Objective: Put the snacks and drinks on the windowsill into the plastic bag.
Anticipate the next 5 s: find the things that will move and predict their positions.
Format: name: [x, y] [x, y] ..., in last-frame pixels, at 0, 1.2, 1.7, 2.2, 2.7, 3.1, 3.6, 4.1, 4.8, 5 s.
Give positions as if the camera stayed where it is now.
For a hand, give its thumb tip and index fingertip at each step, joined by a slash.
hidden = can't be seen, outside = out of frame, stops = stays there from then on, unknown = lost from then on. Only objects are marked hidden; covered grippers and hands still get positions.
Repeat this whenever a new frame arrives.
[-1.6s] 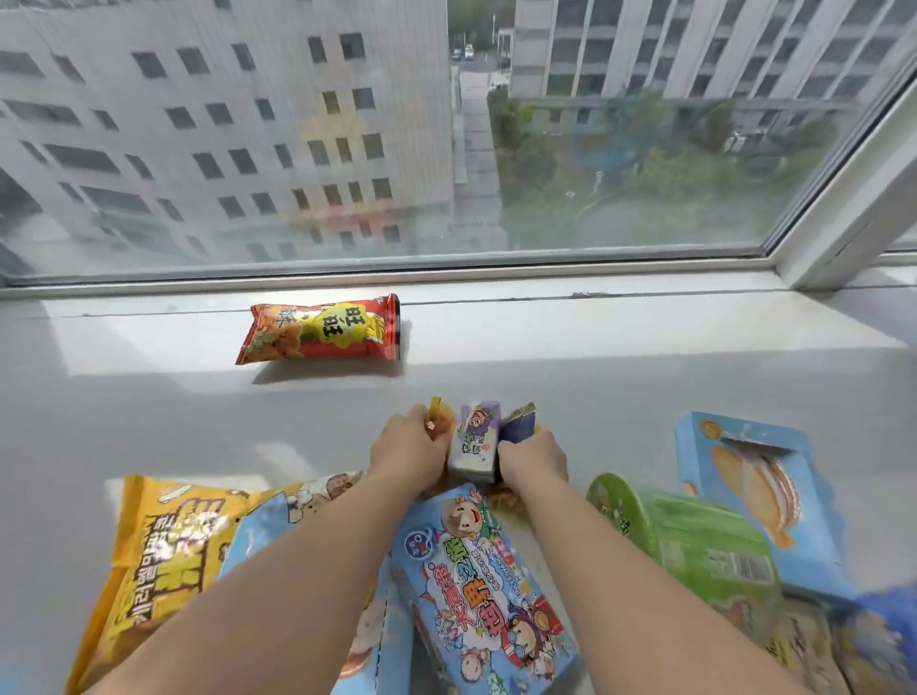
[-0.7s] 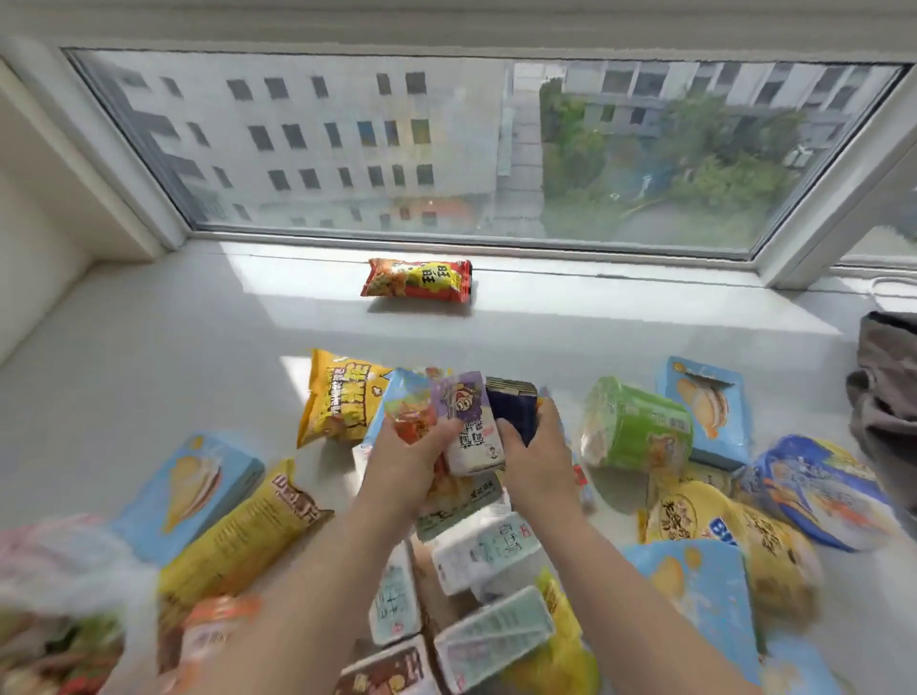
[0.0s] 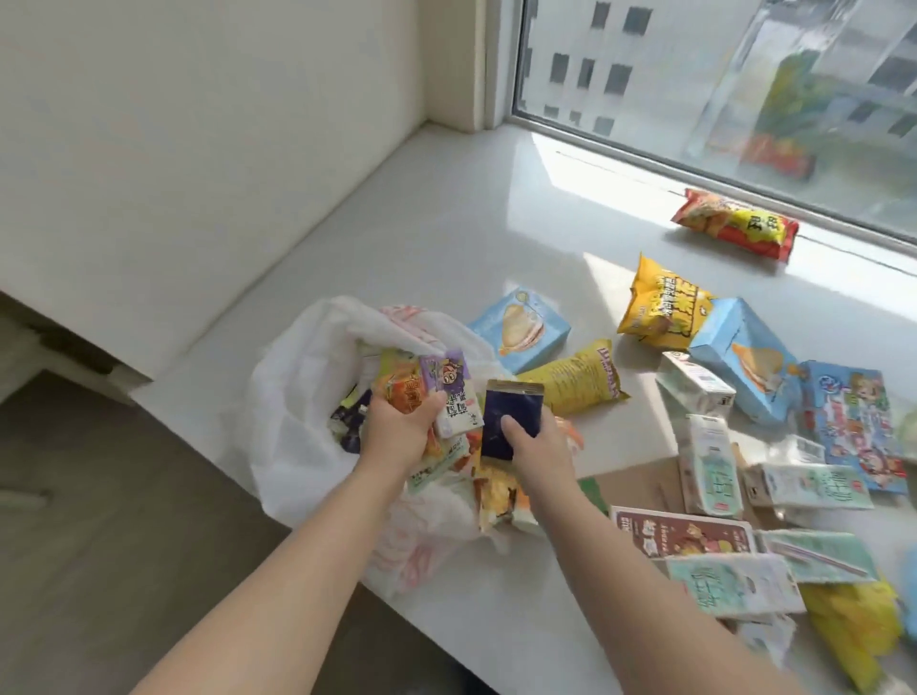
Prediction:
small purple drink carton with snack packets: [441, 398] [378, 385] stops
dark blue snack packet: [512, 418] [412, 424] [412, 424] hidden hidden hidden hidden hidden hidden hidden
white plastic bag: [358, 430] [356, 422] [388, 427] stops
brown biscuit box: [685, 536] [685, 536] [663, 592] [687, 605] stops
small yellow snack bag: [857, 623] [857, 623] [857, 623] [857, 623] [857, 623] [857, 623] [857, 623] [857, 623] [851, 645] [875, 644]
left hand: [450, 385]/[427, 381] [494, 409]/[507, 360] [769, 538]/[785, 503] outside outside outside outside/[900, 521] outside/[900, 519] [843, 623]/[854, 585] [882, 608]/[863, 593]
right hand: [500, 416]/[503, 403] [582, 529]/[567, 515] [818, 637]/[790, 614] outside outside outside outside outside outside outside

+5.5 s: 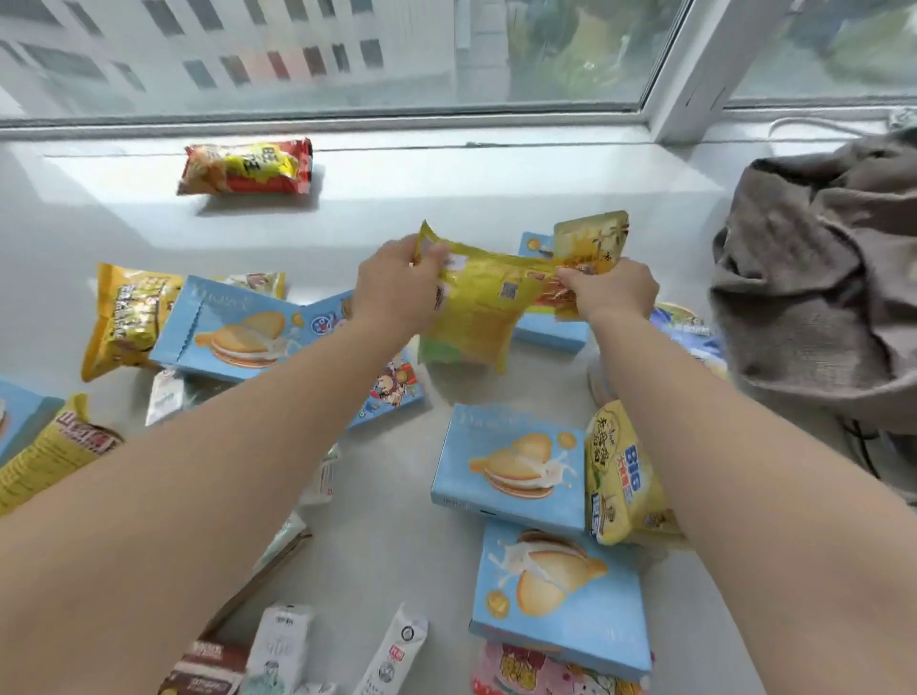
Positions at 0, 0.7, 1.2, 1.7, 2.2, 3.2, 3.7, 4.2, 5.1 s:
small yellow snack bag: [477, 301] [555, 283] [531, 251] [414, 315] outside outside outside outside outside
small yellow and orange snack packets: [585, 258] [604, 259] [600, 213] [478, 293] outside outside hidden hidden hidden
light blue Yuogee biscuit box: [552, 322] [552, 322] [546, 273] [423, 382] outside outside outside outside outside
left hand: [439, 235]/[444, 262] [514, 248]/[511, 253] [508, 223]/[519, 234] [366, 293]/[393, 301] outside outside outside outside outside
right hand: [560, 261]/[586, 279] [569, 289]/[576, 297] [552, 250]/[552, 248] [415, 330]/[440, 286] outside outside outside outside outside

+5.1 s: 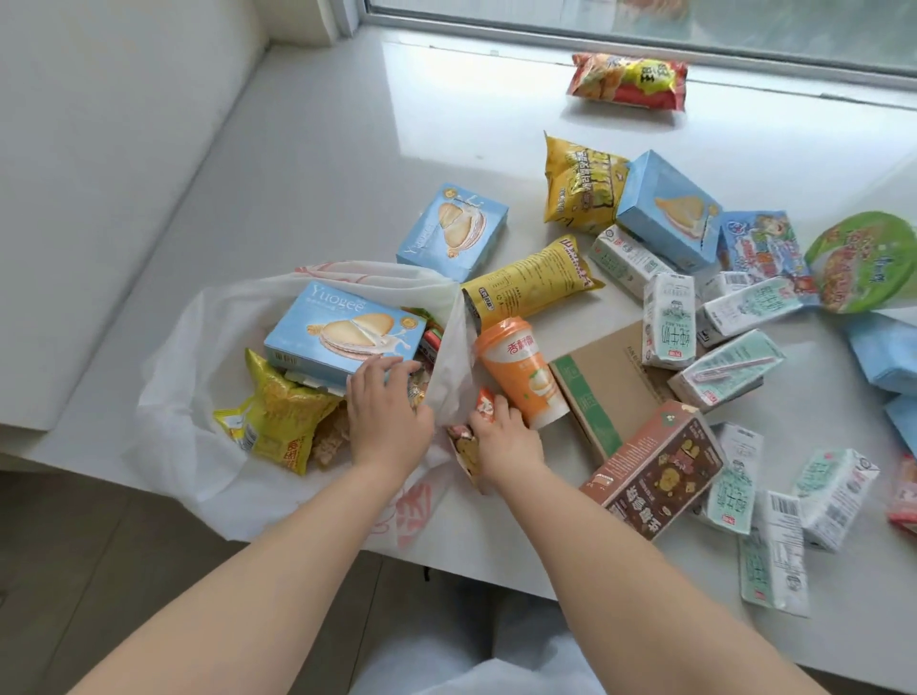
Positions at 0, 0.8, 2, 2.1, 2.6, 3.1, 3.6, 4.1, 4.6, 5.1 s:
orange milk tea cup: [520, 373] [510, 348] [606, 363] [628, 338] [622, 341] [687, 338] [677, 336] [649, 301] [302, 367] [240, 367]
orange snack packet: [470, 437] [653, 401] [754, 395] [754, 365] [709, 347] [723, 355] [739, 356] [711, 330] [399, 354] [313, 380]
white and green milk carton: [726, 370] [726, 370] [726, 370] [726, 370] [762, 343] [697, 388] [724, 414] [705, 397] [400, 429] [312, 436]
left hand: [415, 404]/[410, 366] [556, 353]/[482, 374] [647, 381]/[588, 372] [669, 356]/[608, 348] [666, 352]/[601, 352] [707, 363]/[682, 354] [703, 352]/[676, 344] [680, 312]/[658, 311] [356, 377]/[359, 365] [283, 395]/[233, 379]
right hand: [483, 462]/[473, 409] [638, 418]/[666, 388] [741, 392]/[756, 402] [746, 344]/[755, 360] [699, 331]/[742, 348] [710, 354]/[742, 322] [727, 348]/[728, 344] [696, 323]/[689, 323] [379, 357]/[375, 356] [278, 391]/[311, 364]

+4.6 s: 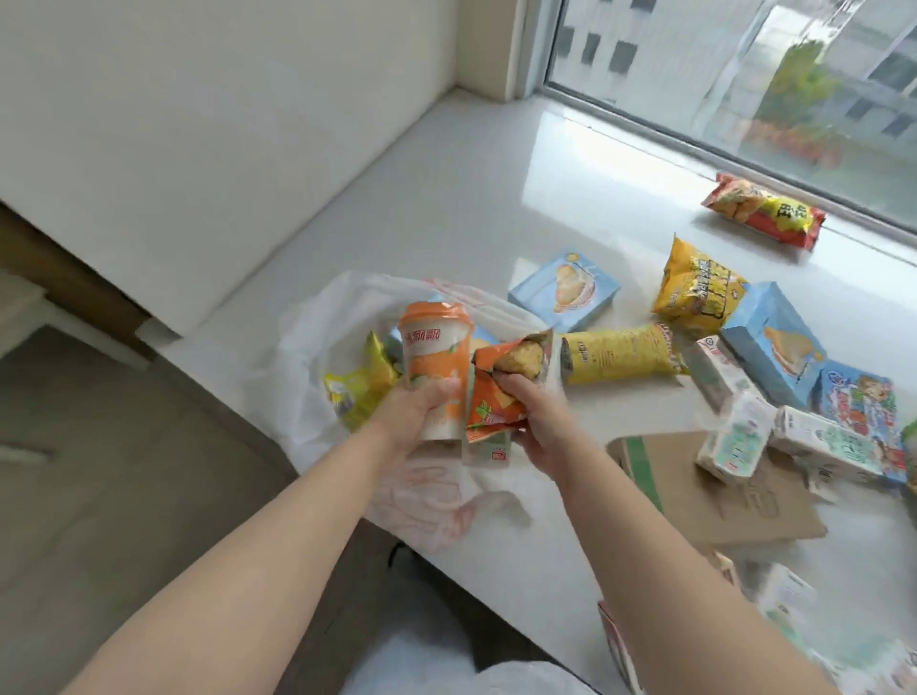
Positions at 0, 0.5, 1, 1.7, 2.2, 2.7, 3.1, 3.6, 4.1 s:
white plastic bag: [401, 408] [401, 408] [401, 408] [428, 385] [441, 388] [481, 380] [473, 389] [456, 388] [461, 384]
orange milk tea cup: [436, 367] [364, 345] [401, 354] [399, 361] [399, 361] [399, 361] [399, 361] hidden hidden
orange snack packet: [507, 384] [418, 377] [451, 402] [478, 428] [478, 428] [478, 428] [478, 428] hidden hidden
white and green milk carton: [487, 447] [380, 412] hidden hidden hidden hidden [446, 408] hidden hidden
left hand: [469, 390]/[468, 380] [387, 380]/[347, 351] [412, 393]/[375, 340] [490, 394]/[499, 342] [504, 408]/[550, 356] [479, 376]/[476, 363] [406, 327]/[365, 303] [340, 274]/[358, 270] [332, 246]/[305, 229]
right hand: [491, 380]/[486, 378] [391, 376]/[418, 362] [429, 390]/[492, 391] [577, 388]/[557, 388] [589, 379]/[585, 399] [663, 388]/[690, 385] [515, 319]/[536, 275] [521, 290]/[521, 297] [545, 285]/[563, 304]

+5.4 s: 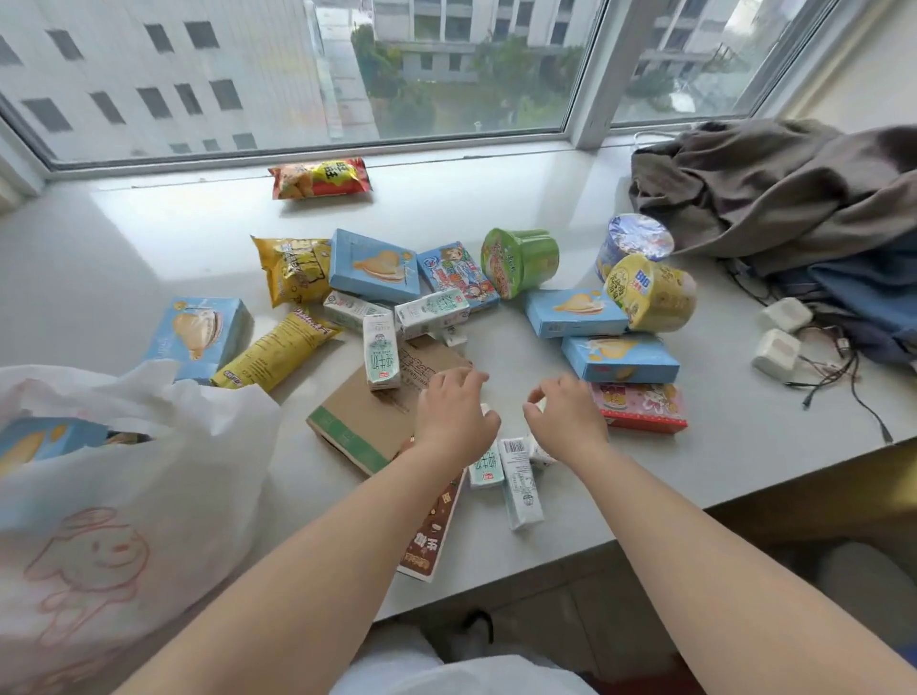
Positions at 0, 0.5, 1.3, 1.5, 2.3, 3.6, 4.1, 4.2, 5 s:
white plastic bag: [122, 509] [122, 509] [122, 509] [122, 509] [122, 509] [122, 509] [122, 509] [122, 509] [97, 520]
light blue Yuogee biscuit box: [576, 311] [576, 311] [561, 326] [558, 328] [531, 314] outside [42, 429] [42, 416] [16, 458]
yellow instant noodle cup: [651, 292] [651, 292] [650, 280] [645, 278] [624, 288] [90, 387] [105, 364] [105, 365] outside
left hand: [489, 404]/[482, 366] [558, 354]/[554, 329] [565, 332]/[573, 302] [556, 330]/[565, 298] [527, 329]/[520, 299] outside [16, 463]/[17, 420] [25, 438]/[36, 406] outside
right hand: [529, 396]/[531, 394] [606, 358]/[606, 353] [630, 282]/[673, 262] [628, 271]/[665, 257] [606, 283]/[650, 250] [14, 380]/[106, 287] [30, 350]/[131, 286] [29, 349]/[134, 286] outside

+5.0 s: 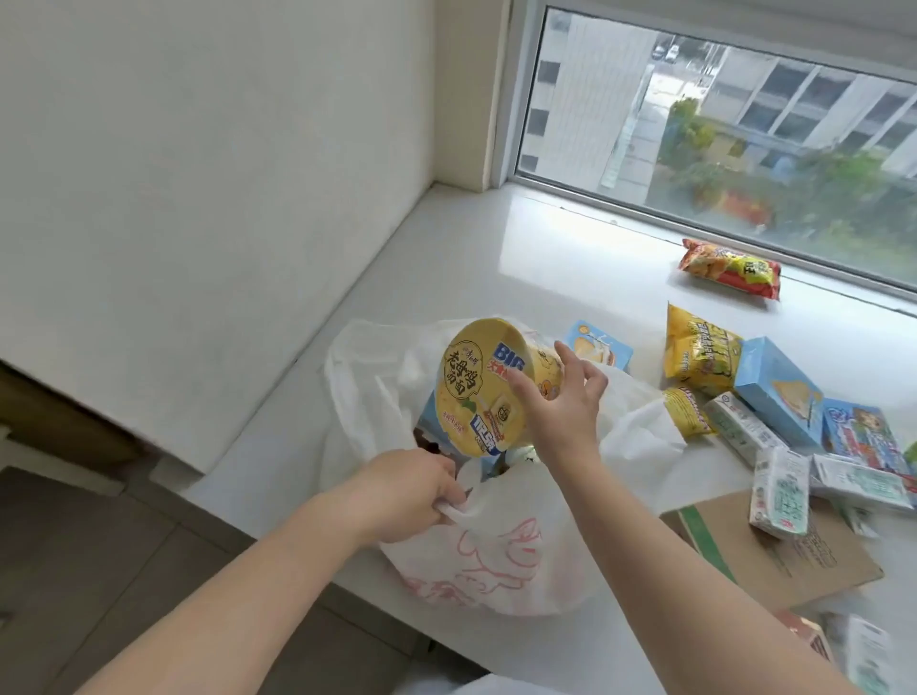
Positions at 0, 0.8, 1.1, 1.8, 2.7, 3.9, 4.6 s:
white plastic bag: [487, 480] [466, 456] stops
light blue Yuogee biscuit box: outside outside outside outside outside [784, 564] [537, 410]
pink rabbit snack box: outside outside outside outside outside [839, 652] [701, 439]
yellow instant noodle cup: [496, 387] [584, 476] stops
left hand: [457, 507]/[466, 501] [626, 509]/[640, 481] [817, 601]/[808, 571] outside outside [784, 625]/[760, 607] [525, 445]/[491, 443]
right hand: [509, 366]/[553, 338] [641, 478]/[636, 455] [833, 585]/[818, 546] outside outside outside/[887, 662] [769, 469]/[740, 471]

